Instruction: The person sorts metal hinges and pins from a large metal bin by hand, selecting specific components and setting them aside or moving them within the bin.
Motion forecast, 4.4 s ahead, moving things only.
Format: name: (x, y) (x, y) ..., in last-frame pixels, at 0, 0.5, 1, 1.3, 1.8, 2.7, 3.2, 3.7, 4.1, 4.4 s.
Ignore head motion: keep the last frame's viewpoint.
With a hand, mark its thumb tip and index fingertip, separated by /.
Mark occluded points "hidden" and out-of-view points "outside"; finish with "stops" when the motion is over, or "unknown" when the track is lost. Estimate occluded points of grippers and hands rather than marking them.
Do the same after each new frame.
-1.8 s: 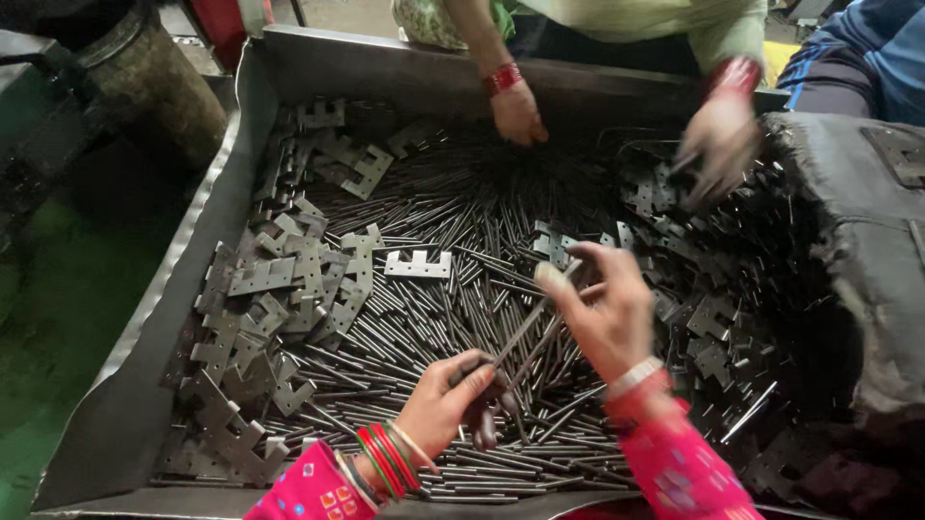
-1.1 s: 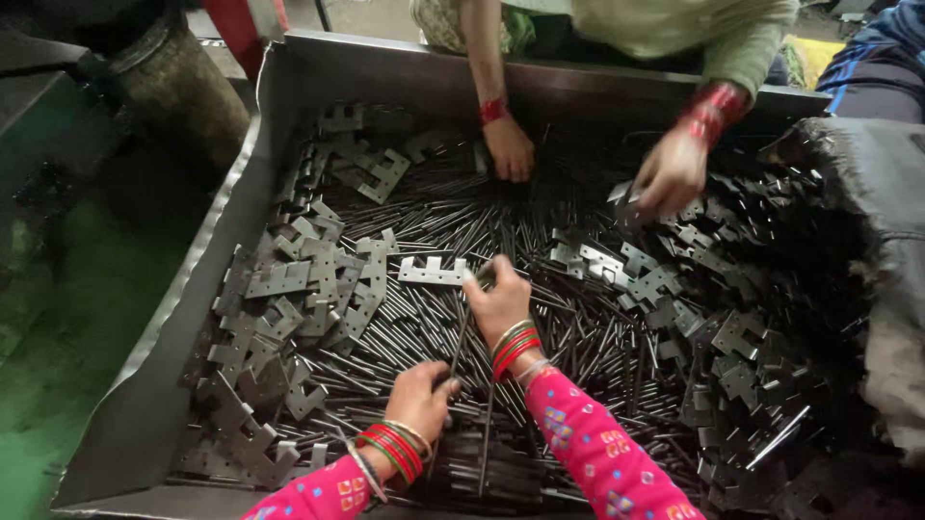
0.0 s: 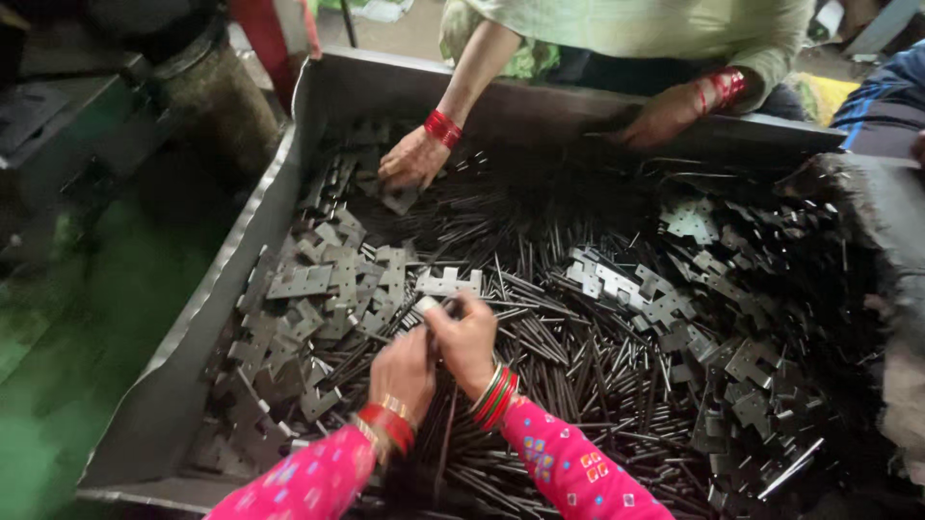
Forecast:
U-shaped metal wire tongs: (445, 397) (461, 344) (643, 348) (750, 432) (550, 447) (485, 407) (454, 388) (483, 468) (646, 434) (509, 409)
left hand: (434, 350)/(429, 348) (467, 318)/(467, 307) (626, 348)/(632, 330) (688, 462)/(671, 381) (528, 421)/(553, 394) (621, 475)/(614, 447) (464, 379)/(465, 362) (484, 469)/(462, 456) (645, 458)/(615, 417) (529, 408)/(507, 373)
right hand: (432, 306)/(443, 307) (474, 292)/(487, 314) (665, 350)/(672, 380) (785, 438)/(787, 439) (543, 476)/(570, 382) (658, 467)/(644, 443) (490, 405)/(491, 379) (513, 481)/(509, 457) (693, 453)/(657, 402) (547, 417)/(527, 367)

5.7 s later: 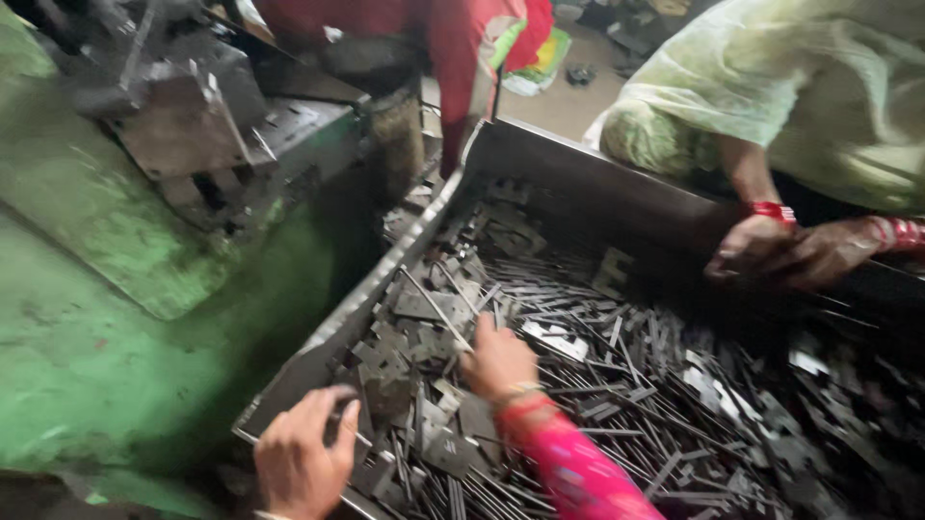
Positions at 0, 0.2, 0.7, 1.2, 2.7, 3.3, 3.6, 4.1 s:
U-shaped metal wire tongs: (451, 311) (420, 326) (604, 428) (413, 397) (580, 505) (508, 413) outside outside
left hand: (363, 409)/(349, 386) (352, 402)/(340, 389) (351, 392)/(341, 379) (326, 400)/(310, 367) (343, 430)/(334, 418) (468, 490)/(470, 432) outside/(804, 509) outside
right hand: (463, 354)/(488, 325) (449, 367)/(459, 326) (682, 473)/(652, 421) (440, 443)/(440, 385) outside outside outside outside

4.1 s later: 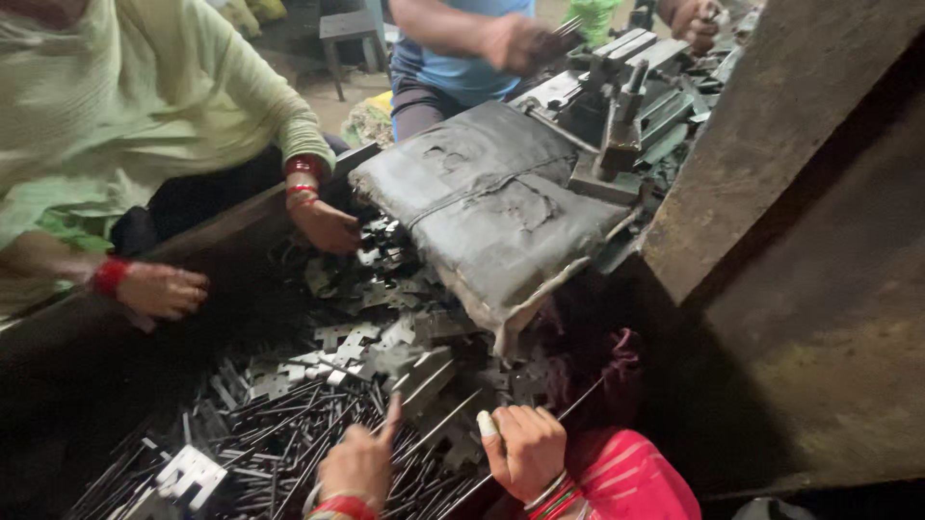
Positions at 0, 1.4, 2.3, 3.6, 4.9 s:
U-shaped metal wire tongs: (426, 412) (347, 492) outside outside outside
left hand: (364, 453)/(393, 399) outside/(311, 493) outside/(290, 508) outside outside
right hand: (485, 423)/(496, 423) (485, 433)/(496, 427) (506, 422)/(515, 421) (383, 459)/(379, 438) (378, 493)/(376, 462)

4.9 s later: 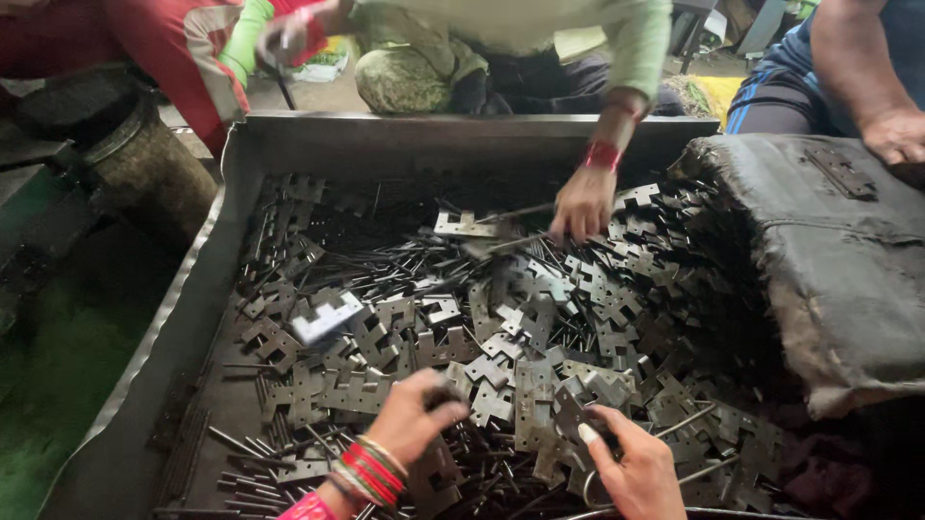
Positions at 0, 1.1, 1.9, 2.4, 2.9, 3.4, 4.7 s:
notched steel hinge: (574, 415) (465, 420) (920, 259) (916, 271) hidden hidden hidden
notched steel hinge: hidden hidden hidden (618, 380) (614, 347) (531, 363) hidden
bunch of steel hinge leaves: (451, 393) (444, 419) (430, 418) (350, 397) (452, 412) (421, 405) hidden
left hand: (464, 411)/(458, 401) (435, 372)/(475, 389) (423, 424)/(426, 413) (331, 389)/(340, 361) (446, 420)/(455, 404) (426, 376)/(447, 373) (424, 458)/(391, 427)
right hand: (587, 431)/(594, 404) (490, 440)/(482, 419) (864, 276)/outside (604, 451)/(592, 383) (623, 373)/(621, 356) (525, 386)/(529, 362) (807, 295)/(822, 290)

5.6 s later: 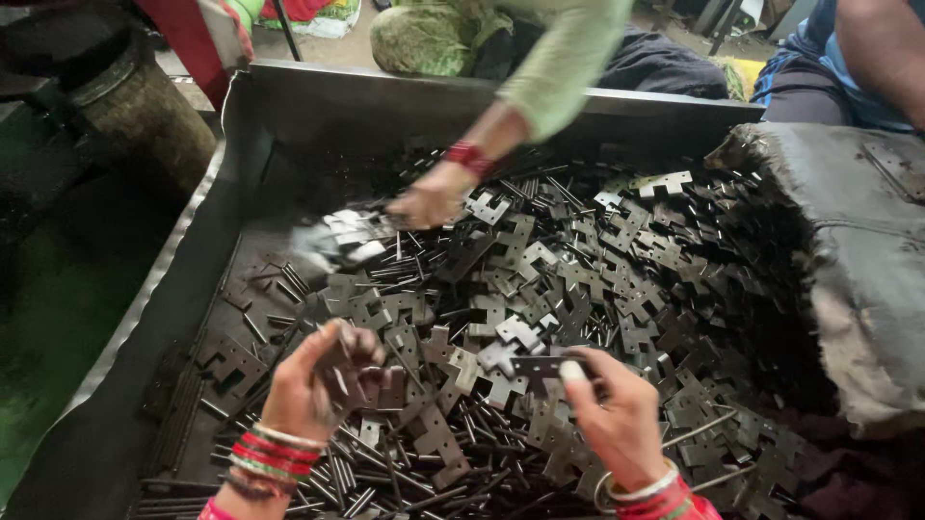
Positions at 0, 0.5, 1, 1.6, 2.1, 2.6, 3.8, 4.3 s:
notched steel hinge: (545, 368) (556, 390) (461, 383) (519, 412) (788, 267) outside hidden hidden
notched steel hinge: hidden hidden hidden hidden hidden hidden (550, 400) (463, 430)
bunch of steel hinge leaves: (351, 373) (429, 392) (417, 406) (432, 358) (342, 371) (330, 351) (388, 381) (445, 423)
left hand: (336, 328)/(353, 349) (417, 414)/(408, 400) (424, 372)/(450, 366) (439, 384)/(425, 368) (358, 382)/(345, 355) (321, 395)/(333, 342) (394, 346)/(421, 357) (441, 370)/(503, 394)
right hand: (565, 375)/(566, 349) (590, 410)/(589, 407) (481, 435)/(487, 404) (533, 433)/(531, 408) (801, 309)/(814, 298) (764, 296)/(818, 280) (585, 397)/(583, 378) (457, 400)/(484, 324)

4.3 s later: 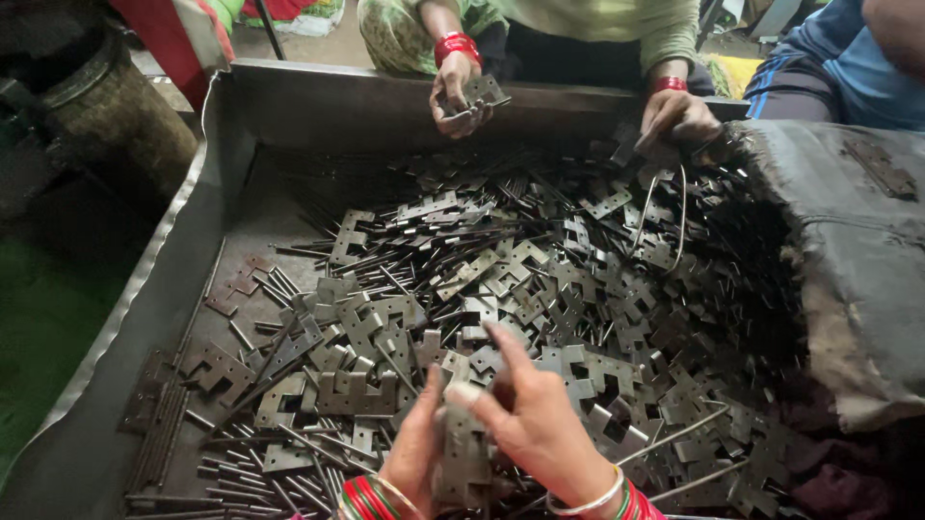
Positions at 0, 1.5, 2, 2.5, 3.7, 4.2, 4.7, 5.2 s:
notched steel hinge: (465, 433) outside outside outside hidden hidden hidden hidden
notched steel hinge: hidden (544, 388) (545, 379) (544, 382) (438, 418) (519, 416) (702, 331) (903, 288)
bunch of steel hinge leaves: (445, 426) (315, 360) (406, 431) (474, 433) (423, 426) hidden hidden hidden
left hand: (441, 373)/(502, 396) (332, 356)/(354, 363) (413, 394)/(433, 393) (457, 437)/(468, 426) (413, 366)/(455, 379) (399, 385)/(384, 369) (364, 384)/(384, 350) (368, 361)/(361, 348)
right hand: (459, 403)/(485, 326) (822, 304)/(871, 292) (532, 384)/(570, 379) (540, 383)/(572, 363) (443, 427)/(460, 400) (534, 440)/(533, 408) (717, 353)/(728, 334) (866, 304)/outside

